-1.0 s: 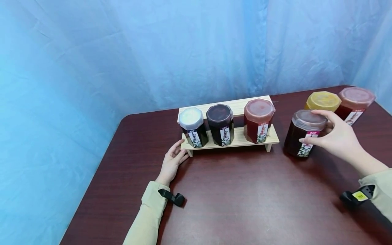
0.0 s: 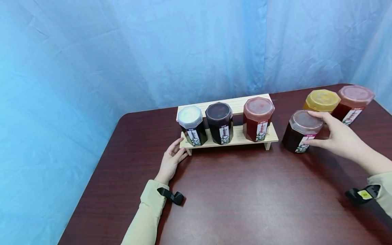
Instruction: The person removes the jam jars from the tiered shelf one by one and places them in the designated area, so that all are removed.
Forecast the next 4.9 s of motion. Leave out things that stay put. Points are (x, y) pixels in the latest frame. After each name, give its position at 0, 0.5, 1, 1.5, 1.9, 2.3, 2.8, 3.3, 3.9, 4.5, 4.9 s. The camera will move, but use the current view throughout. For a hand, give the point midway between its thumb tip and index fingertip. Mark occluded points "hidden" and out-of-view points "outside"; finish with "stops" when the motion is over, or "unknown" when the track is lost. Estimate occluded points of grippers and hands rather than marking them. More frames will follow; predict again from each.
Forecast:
dark jam jar with magenta-topped label: (302, 131) (299, 127) (294, 121) (291, 117) (290, 116) (290, 114) stops
right hand: (308, 128) (305, 123) (299, 116) (297, 111) (296, 110) (296, 109) (298, 108) (305, 112) (301, 118) (287, 121) (283, 121)

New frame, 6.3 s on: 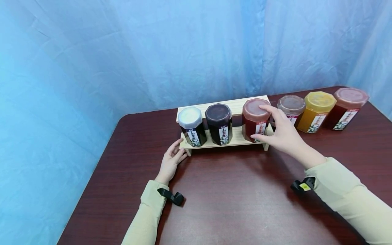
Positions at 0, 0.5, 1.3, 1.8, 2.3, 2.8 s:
red jam jar: (256, 120) (256, 120) (256, 121) (260, 125) (267, 130) (291, 134)
right hand: (258, 121) (259, 121) (260, 121) (264, 125) (270, 129) (297, 134)

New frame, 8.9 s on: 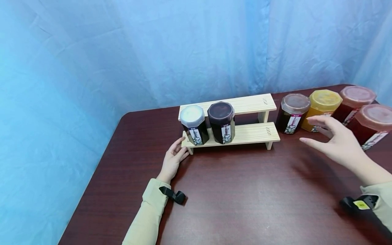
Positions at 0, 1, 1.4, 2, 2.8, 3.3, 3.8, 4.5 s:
right hand: (304, 132) (259, 128) (248, 126) (241, 122) (232, 119) (229, 122) stops

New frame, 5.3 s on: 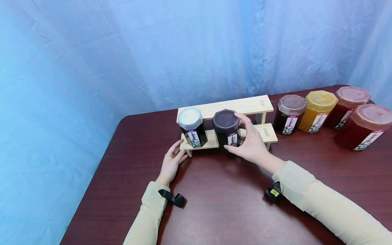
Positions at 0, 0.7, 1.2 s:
dark purple jam jar: (227, 130) (242, 135) (256, 139)
right hand: (233, 131) (249, 134) (262, 139)

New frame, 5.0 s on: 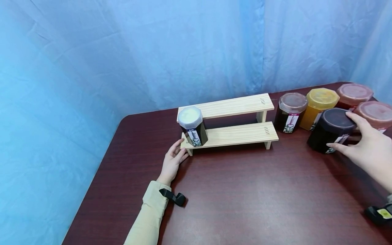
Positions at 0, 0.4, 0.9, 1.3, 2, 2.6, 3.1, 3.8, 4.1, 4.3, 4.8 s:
right hand: (339, 129) (340, 130) (341, 130) (340, 128) (345, 125) (336, 129) (309, 135) (272, 136) (261, 137) (256, 136) (240, 137)

